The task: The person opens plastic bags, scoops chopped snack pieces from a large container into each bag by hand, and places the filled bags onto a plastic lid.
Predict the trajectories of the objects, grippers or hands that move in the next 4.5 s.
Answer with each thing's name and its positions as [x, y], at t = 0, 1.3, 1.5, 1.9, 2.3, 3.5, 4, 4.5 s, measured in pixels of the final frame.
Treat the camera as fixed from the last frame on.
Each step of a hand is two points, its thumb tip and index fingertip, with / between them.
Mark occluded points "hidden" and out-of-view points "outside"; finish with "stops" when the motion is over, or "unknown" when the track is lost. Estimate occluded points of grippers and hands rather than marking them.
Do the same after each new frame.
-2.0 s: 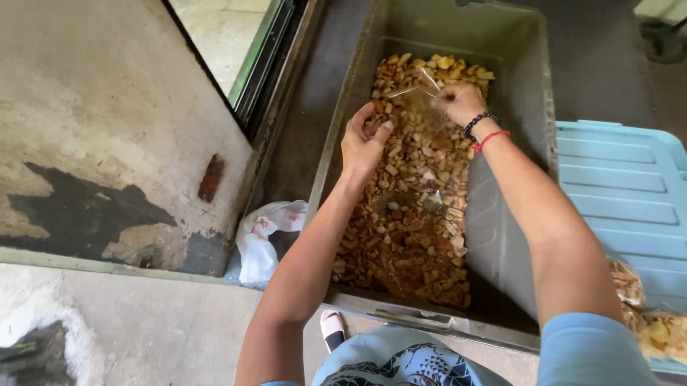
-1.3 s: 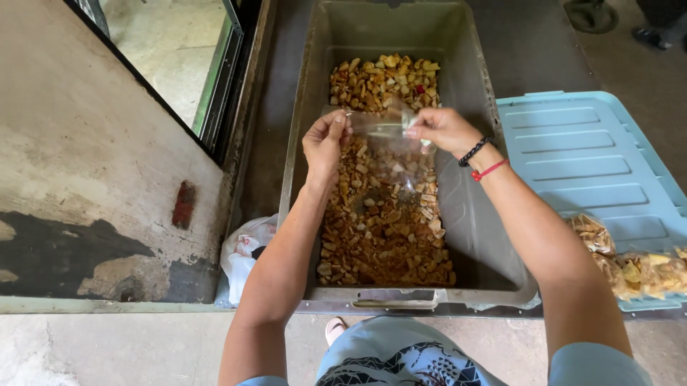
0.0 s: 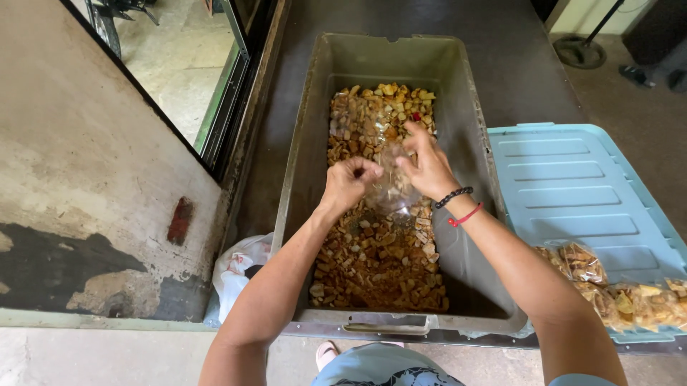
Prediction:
clear plastic bag: [391, 184] [368, 175] [368, 173] [361, 175] [359, 194] [372, 206] [347, 191] [357, 180]
left hand: [379, 171]/[379, 169] [357, 178]/[357, 182] [357, 173]/[359, 179] [345, 169]/[347, 171] [359, 193]/[353, 181] [376, 205]/[370, 187] [363, 181]/[357, 175] [359, 184]/[347, 179]
right hand: [399, 160]/[409, 125] [398, 264]/[413, 245] [402, 281]/[409, 268] [397, 287]/[395, 272] [375, 202]/[366, 190] [372, 193]/[371, 174] [379, 231]/[379, 215] [356, 301]/[354, 293]

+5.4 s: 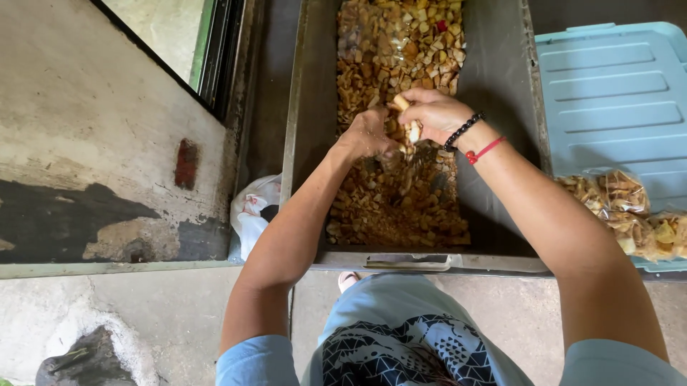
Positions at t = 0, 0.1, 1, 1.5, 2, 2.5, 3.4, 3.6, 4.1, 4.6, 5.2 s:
clear plastic bag: [391, 148] [388, 149] [411, 121] [344, 64] [343, 67] [363, 75] [403, 112] [423, 113] outside [646, 174] [603, 158]
clear plastic bag: hidden hidden hidden hidden hidden hidden [426, 155] [426, 155] [426, 155] [426, 155] [417, 135]
left hand: [391, 148]/[388, 128] [392, 146]/[387, 124] [415, 149]/[412, 100] [385, 95]/[354, 56] [387, 96]/[347, 53] [396, 105]/[362, 52] [417, 134]/[418, 91] [414, 134]/[417, 101] [417, 140]/[424, 103] [417, 106]/[414, 74] [358, 70]/[343, 39]
right hand: [400, 118]/[392, 103] [403, 129]/[393, 108] [408, 86]/[409, 82] [414, 224]/[416, 223] [401, 205]/[401, 197] [436, 111]/[439, 92] [428, 92]/[426, 77] [448, 74]/[451, 76] outside [626, 176]/[639, 175] [421, 130]/[423, 121]

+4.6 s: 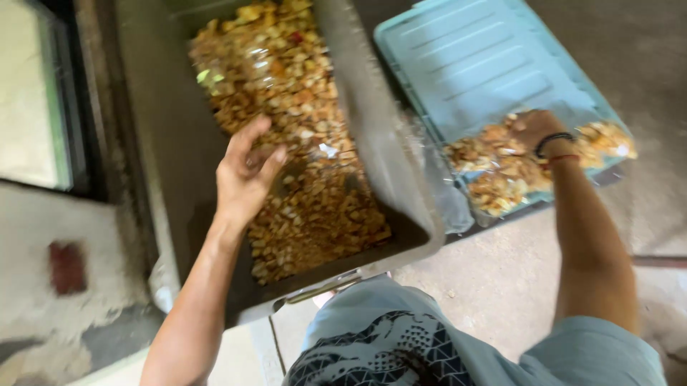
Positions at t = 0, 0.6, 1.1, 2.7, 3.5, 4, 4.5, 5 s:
clear plastic bag: [327, 159] [318, 150] [284, 122] [211, 143] [219, 147] [228, 161] [239, 159] [256, 173]
left hand: [281, 154]/[265, 122] [203, 139]/[168, 116] [220, 130]/[197, 113] [210, 136]/[205, 132] [230, 149]/[227, 134] [233, 148]/[229, 134] [246, 156]/[239, 140] [262, 165]/[245, 158]
right hand: [505, 131]/[515, 126] [321, 144]/[319, 133] [282, 122]/[288, 126] [306, 182]/[325, 175] [265, 262]/[256, 244] [285, 288]/[262, 266] [296, 285]/[290, 276] [295, 224]/[278, 214]

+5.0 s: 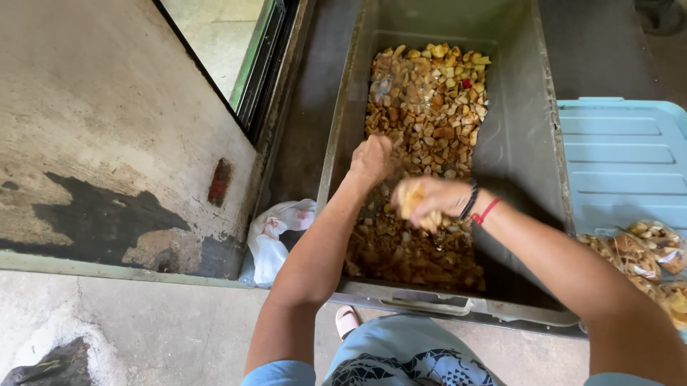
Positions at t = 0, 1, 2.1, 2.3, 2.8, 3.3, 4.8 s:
clear plastic bag: [393, 166] [403, 177] [394, 165] [409, 174] [402, 170] [394, 157] [418, 175]
left hand: [400, 162]/[387, 151] [412, 169]/[402, 159] [400, 158]/[396, 136] [414, 165]/[410, 152] [407, 163]/[402, 149] [394, 142]/[385, 128] [420, 168]/[415, 143]
right hand: [415, 220]/[400, 206] [417, 140]/[412, 137] [418, 179]/[411, 168] [422, 142]/[423, 128] [428, 147]/[418, 141] [411, 212]/[411, 206] [432, 162]/[420, 148]

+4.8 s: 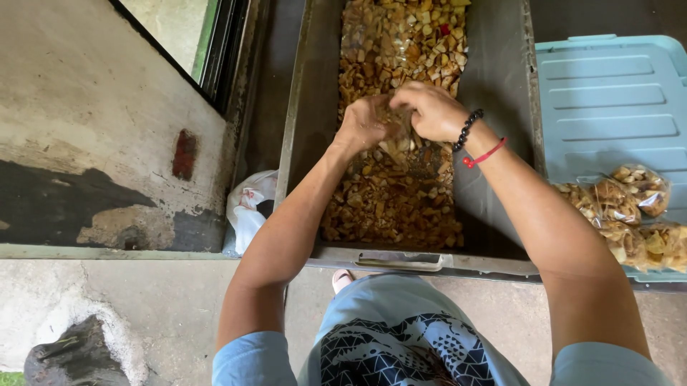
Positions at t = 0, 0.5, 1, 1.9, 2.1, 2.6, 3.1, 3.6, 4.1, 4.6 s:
clear plastic bag: [395, 137] [365, 120] [390, 113] [592, 59] [643, 121] [666, 197] stops
left hand: [397, 130]/[391, 103] [370, 88]/[366, 82] [374, 79]/[357, 52] [394, 107]/[384, 72] [392, 110]/[387, 80] [385, 109]/[380, 94] [390, 109]/[386, 94] [402, 92]/[402, 69] [345, 63]/[330, 47] [330, 65]/[316, 50]
right hand: [410, 122]/[397, 109] [381, 132]/[393, 79] [407, 80]/[399, 87] [668, 15]/[648, 17] outside [661, 181]/[670, 184] [651, 203]/[651, 209] [624, 133]/[640, 134] [425, 76]/[432, 68] [399, 45]/[399, 42]

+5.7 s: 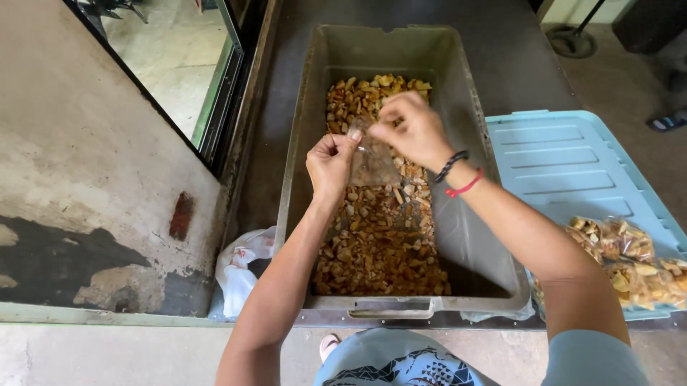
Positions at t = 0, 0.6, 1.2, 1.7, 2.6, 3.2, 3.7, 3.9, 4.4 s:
clear plastic bag: [372, 155] [335, 107] [324, 85] [342, 132] [370, 174] [364, 168] [364, 170] [358, 165] [363, 156]
left hand: [355, 134]/[355, 144] [329, 111]/[326, 109] [333, 121]/[338, 113] [349, 140]/[344, 128] [371, 179]/[369, 151] [368, 165]/[362, 143] [368, 169]/[360, 148] [362, 160]/[352, 138] [368, 157]/[352, 132]
right hand: [377, 132]/[383, 117] [372, 100]/[383, 76] [369, 154]/[376, 128] [377, 205]/[370, 193] [363, 150]/[359, 149] [376, 171]/[365, 146] [379, 167]/[369, 157] [377, 195]/[375, 183] [371, 267]/[364, 256]

